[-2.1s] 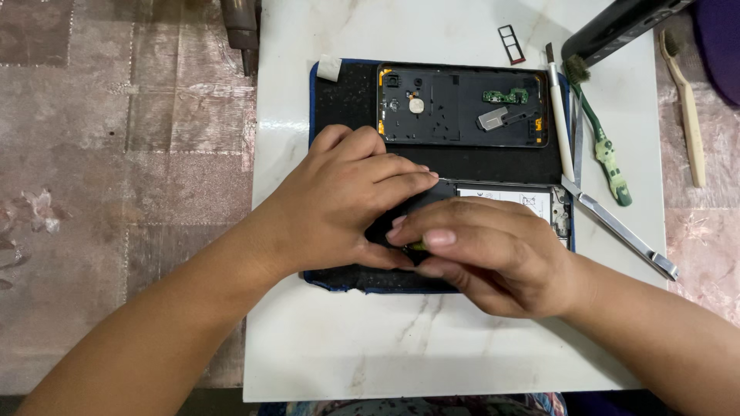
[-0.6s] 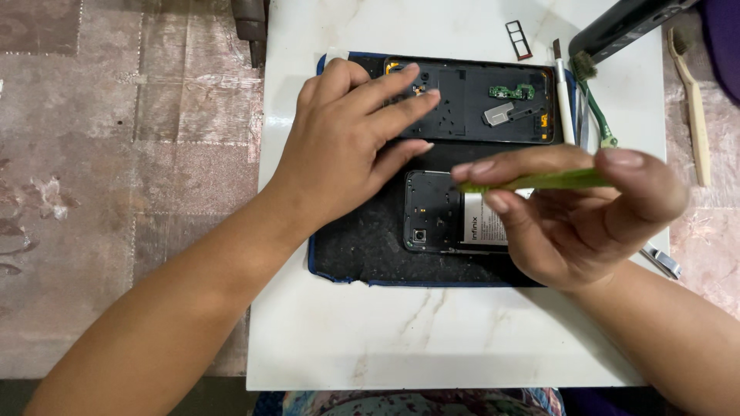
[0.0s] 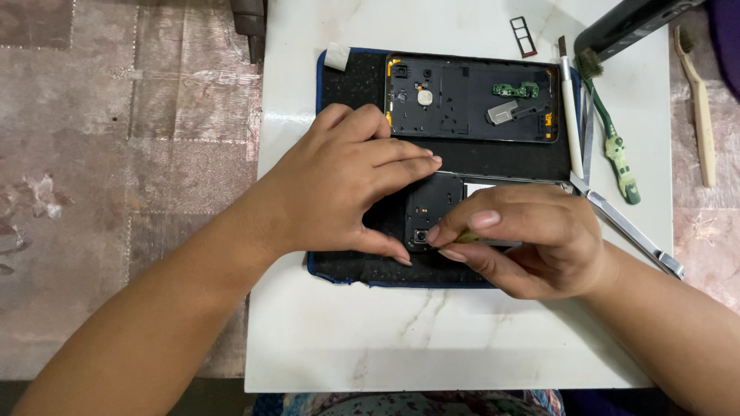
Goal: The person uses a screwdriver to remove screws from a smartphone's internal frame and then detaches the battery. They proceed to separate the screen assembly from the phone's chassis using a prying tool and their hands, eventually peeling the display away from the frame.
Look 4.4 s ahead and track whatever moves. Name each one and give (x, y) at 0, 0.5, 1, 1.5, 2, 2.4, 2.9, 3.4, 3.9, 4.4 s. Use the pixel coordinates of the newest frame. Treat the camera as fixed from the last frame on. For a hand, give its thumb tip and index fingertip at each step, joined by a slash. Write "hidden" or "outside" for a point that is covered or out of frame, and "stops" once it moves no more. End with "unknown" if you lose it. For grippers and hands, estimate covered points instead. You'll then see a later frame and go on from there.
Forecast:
green precision screwdriver: (465, 236) (462, 250) (458, 266) (456, 247) (457, 255) (449, 250) (454, 255) (476, 256) (506, 226) (563, 203)
left hand: (401, 273)/(431, 164) (407, 270)/(431, 170) (406, 265)/(430, 172) (423, 265)/(434, 233) (439, 273)/(442, 249) (435, 278)/(451, 249) (444, 291)/(439, 246) (410, 272)/(444, 188) (419, 270)/(443, 192) (441, 170)/(439, 156)
right hand: (452, 250)/(472, 210) (438, 269)/(466, 242) (445, 295)/(453, 285) (461, 294)/(473, 248) (467, 322)/(449, 276) (465, 265)/(457, 262) (442, 291)/(454, 271) (440, 297)/(444, 273) (479, 250)/(521, 194) (519, 203)/(652, 187)

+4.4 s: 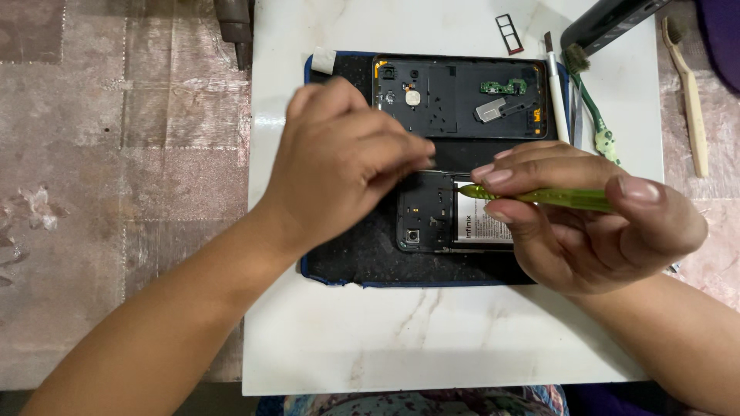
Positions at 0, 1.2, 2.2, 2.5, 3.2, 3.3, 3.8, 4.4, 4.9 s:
green precision screwdriver: (543, 198) (500, 240) (477, 269) (481, 276) (483, 284) (480, 281) (476, 271) (483, 263) (483, 268)
left hand: (427, 169)/(424, 155) (410, 267)/(430, 171) stops
right hand: (504, 200)/(623, 179) (477, 257)/(500, 212) (462, 302)/(473, 297) (467, 313)/(469, 299) (466, 304)/(456, 309) (474, 299)/(464, 305) (473, 331)/(467, 300) (470, 299)/(484, 293) (468, 299)/(475, 296)

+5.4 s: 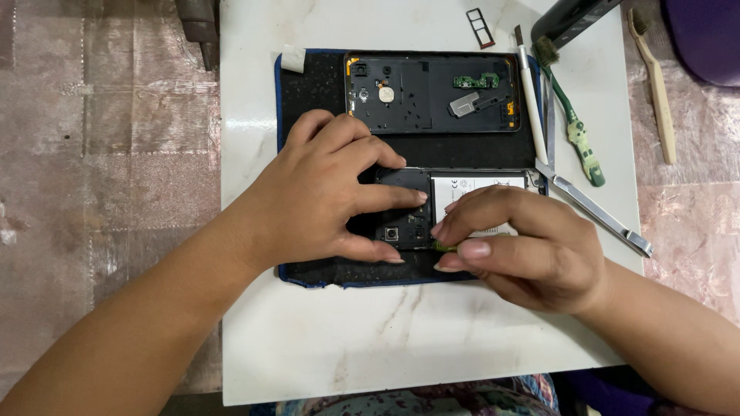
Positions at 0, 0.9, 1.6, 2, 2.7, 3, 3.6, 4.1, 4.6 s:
green precision screwdriver: (446, 246) (524, 245) (613, 175) (533, 147) (474, 270) (472, 269) (477, 274) (516, 252) (591, 197)
black plastic motherboard cover: (405, 214) (405, 214) (405, 214) (405, 214) (405, 214) (405, 214) (410, 213) (403, 212) (368, 198)
left hand: (395, 268)/(414, 204) (435, 241)/(420, 220) (444, 118)/(446, 95) (413, 279)/(419, 159) (409, 265)/(412, 164) (414, 266)/(417, 163) (414, 267)/(420, 161) (410, 266)/(413, 163) (372, 257)/(388, 147)
right hand: (440, 262)/(466, 244) (494, 242)/(527, 248) (574, 184)/outside (518, 167)/(576, 77) (454, 232)/(461, 234) (451, 236)/(456, 238) (454, 232)/(455, 239) (465, 237)/(488, 220) (551, 156)/(565, 157)

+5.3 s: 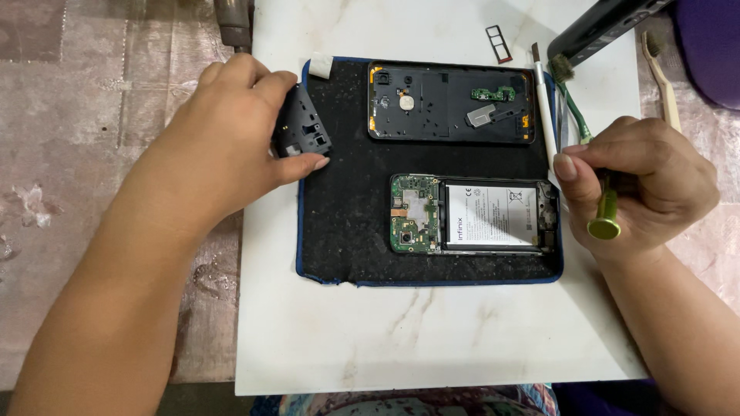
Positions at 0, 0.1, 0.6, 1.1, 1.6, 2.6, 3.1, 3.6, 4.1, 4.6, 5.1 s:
green precision screwdriver: (607, 202) (608, 201) (615, 206) (644, 193) (660, 121) (618, 291) (620, 317) (608, 254) (543, 163) (548, 165) (515, 152)
open phone chassis with white battery: (474, 215) (474, 215) (474, 215) (474, 215) (474, 215) (472, 226) (470, 224) (473, 224) (475, 225) (476, 226) (464, 199)
silver metal tweezers: (655, 260) (655, 260) (655, 260) (655, 260) (655, 260) (655, 260) (619, 231) (623, 169) hidden hidden hidden
left hand: (315, 167)/(288, 82) (323, 168)/(295, 75) (413, 286)/(433, 156) (411, 272)/(422, 168) (411, 272)/(422, 174) (403, 277)/(417, 180) (404, 275)/(413, 175) (405, 276)/(417, 176) (407, 277)/(419, 178) (407, 273)/(420, 175) (400, 251)/(400, 155)
right hand: (564, 158)/(585, 159) (564, 159)/(586, 158) (575, 157)/(592, 159) outside/(651, 145) (697, 113)/(651, 125) (619, 268)/(610, 228) (622, 342)/(610, 310) (618, 256)/(616, 244) (540, 175)/(547, 157) (539, 173)/(545, 158) (518, 108)/(513, 89)

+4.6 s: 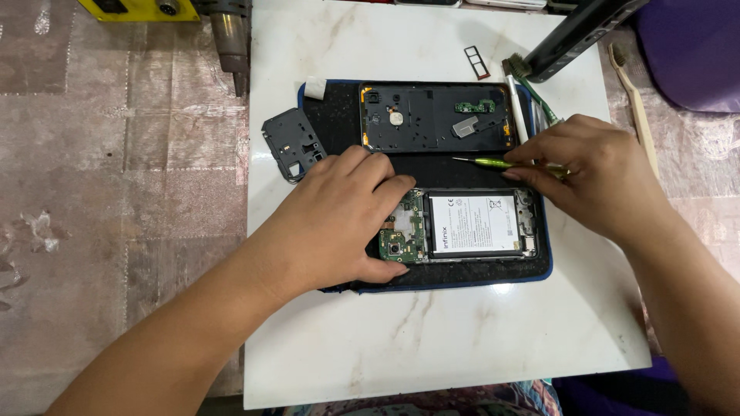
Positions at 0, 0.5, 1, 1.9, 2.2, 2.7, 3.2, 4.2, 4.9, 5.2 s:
green precision screwdriver: (518, 165) (485, 158) stops
open phone chassis with white battery: (458, 225) (445, 201) (444, 203) (436, 196) stops
small green circuit board: (475, 106) (464, 110) (463, 154) (460, 253) (461, 256) (454, 254) (469, 243) hidden (441, 245) (441, 245)
silver metal tweezers: hidden hidden hidden (578, 160) (578, 160) (578, 160) (578, 160) hidden (571, 232) (569, 231)
left hand: (397, 274)/(403, 181) (389, 254)/(383, 164) (401, 263)/(390, 154) (441, 256)/(443, 239) (444, 256)/(447, 239) (462, 284)/(469, 210) (449, 262)/(447, 248) (432, 261)/(427, 257) (432, 258)/(430, 250) (432, 259)/(428, 252)
right hand: (512, 174)/(516, 160) (487, 115)/(482, 99) (486, 146)/(477, 130) (486, 262)/(489, 251) (486, 265)/(487, 254) (474, 261)/(482, 248) (513, 260)/(511, 229) (525, 236)/(521, 233) (475, 264)/(460, 246) (473, 264)/(457, 246)

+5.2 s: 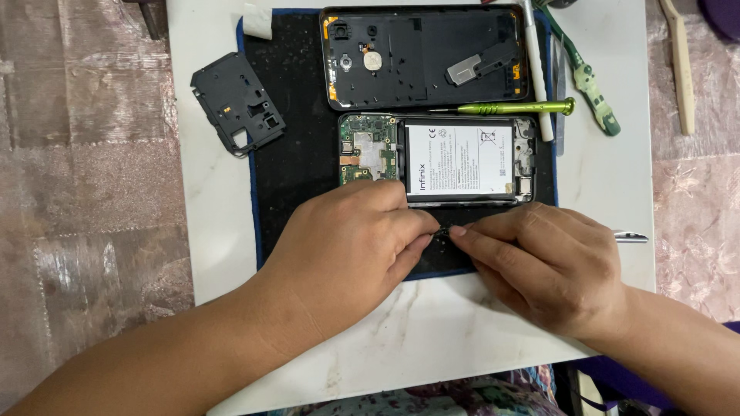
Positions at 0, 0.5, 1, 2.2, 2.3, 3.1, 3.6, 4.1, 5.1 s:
silver metal tweezers: (620, 236) (618, 236) (617, 234) (612, 228) (612, 227) (609, 225) (608, 224) (610, 222) (625, 223)
right hand: (478, 249)/(461, 231) (472, 249)/(456, 231) (467, 252)/(457, 235) (469, 249)/(455, 234) (468, 251)/(457, 234) (466, 255)/(457, 235) (464, 252)/(456, 235) (463, 259)/(456, 235) (475, 241)/(469, 228)

